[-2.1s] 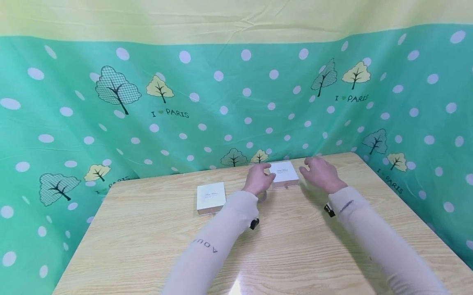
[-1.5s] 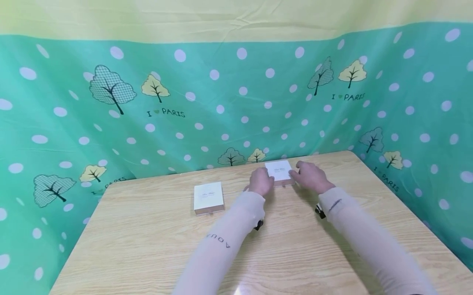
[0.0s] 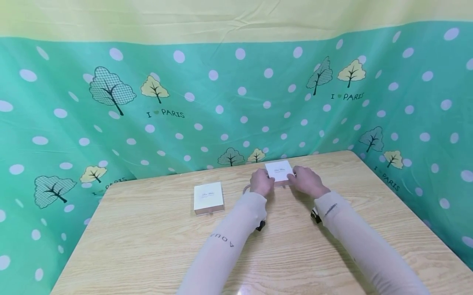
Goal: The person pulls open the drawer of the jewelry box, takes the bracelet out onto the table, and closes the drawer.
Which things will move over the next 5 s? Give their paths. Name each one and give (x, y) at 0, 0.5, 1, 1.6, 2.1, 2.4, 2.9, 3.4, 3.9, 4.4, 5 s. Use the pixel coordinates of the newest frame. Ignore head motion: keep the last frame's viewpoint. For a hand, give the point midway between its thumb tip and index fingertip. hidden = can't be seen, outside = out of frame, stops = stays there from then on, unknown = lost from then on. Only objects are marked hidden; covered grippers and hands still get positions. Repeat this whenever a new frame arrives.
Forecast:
white jewelry box with drawer: (279, 172) (281, 174) (283, 175) (284, 176) (285, 178) (287, 180) (288, 182) (289, 184) (289, 186) (291, 188) (291, 191)
left hand: (270, 178) (272, 180) (273, 181) (274, 183) (276, 185) (277, 187) (278, 189) (279, 192) (279, 194) (280, 196) (281, 198)
right hand: (290, 177) (292, 179) (293, 181) (295, 182) (297, 185) (298, 186) (300, 187) (301, 190) (302, 192) (303, 195) (304, 198)

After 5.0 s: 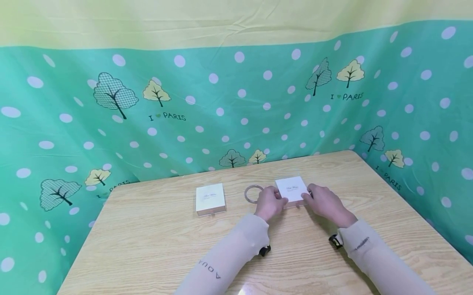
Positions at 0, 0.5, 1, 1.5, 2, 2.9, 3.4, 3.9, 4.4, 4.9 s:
white jewelry box with drawer: (292, 191) (293, 192) (294, 192) (293, 193) (293, 194) (292, 197) (292, 198) (291, 199) (291, 201) (291, 203)
left hand: (282, 199) (282, 198) (279, 186) (279, 187) (278, 189) (278, 194) (277, 196) (277, 199) (277, 201) (277, 204)

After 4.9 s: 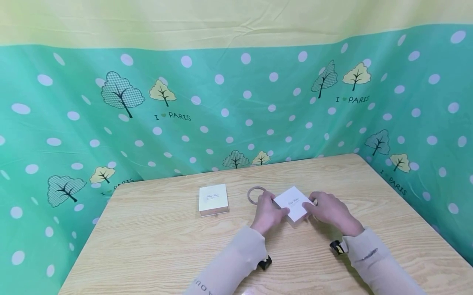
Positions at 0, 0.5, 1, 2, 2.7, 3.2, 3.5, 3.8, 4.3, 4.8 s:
white jewelry box with drawer: (294, 205) (294, 206) (293, 208) (293, 211) (292, 213) (292, 214) (292, 215) stops
left hand: (280, 206) (279, 208) (278, 210) (277, 213) (275, 216) (275, 218) (275, 219) (275, 220) stops
right hand: (304, 206) (304, 206) (303, 208) (302, 209) (301, 211) (300, 210) stops

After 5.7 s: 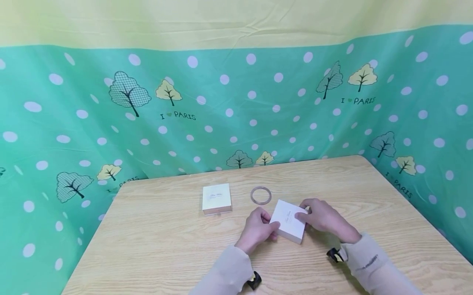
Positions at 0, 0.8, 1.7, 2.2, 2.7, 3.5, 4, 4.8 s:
white jewelry box with drawer: (289, 220) (285, 222) (281, 223) (278, 224) (273, 225) (267, 227) (263, 227) (259, 227)
left hand: (273, 225) (270, 228) (266, 230) (263, 232) (259, 234) (252, 236) (248, 237) (245, 238)
right hand: (297, 215) (293, 215) (287, 217) (284, 218) (279, 219) (272, 220) (268, 219) (264, 219)

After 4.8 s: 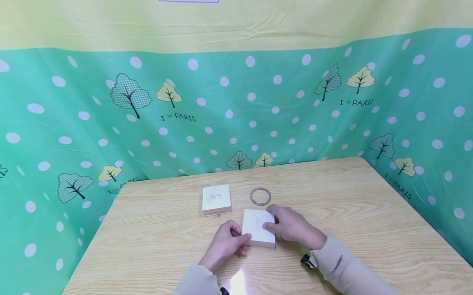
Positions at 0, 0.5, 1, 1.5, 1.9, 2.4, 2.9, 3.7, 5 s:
white jewelry box with drawer: (259, 228) (255, 228) (251, 229) (247, 229) (243, 230) (238, 230) (233, 231) (227, 231) (218, 232)
left hand: (244, 238) (241, 238) (236, 240) (233, 240) (228, 241) (223, 242) (219, 243) (212, 245) (203, 245)
right hand: (263, 219) (260, 219) (255, 219) (251, 220) (247, 220) (241, 220) (236, 221) (229, 222) (217, 221)

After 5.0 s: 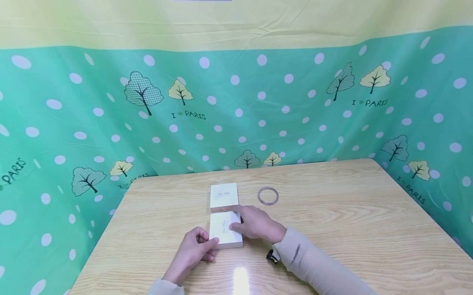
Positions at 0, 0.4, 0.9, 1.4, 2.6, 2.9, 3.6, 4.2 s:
right hand: (225, 219) (225, 219) (237, 221) (242, 229) (243, 231) (246, 230) (250, 229) (253, 228)

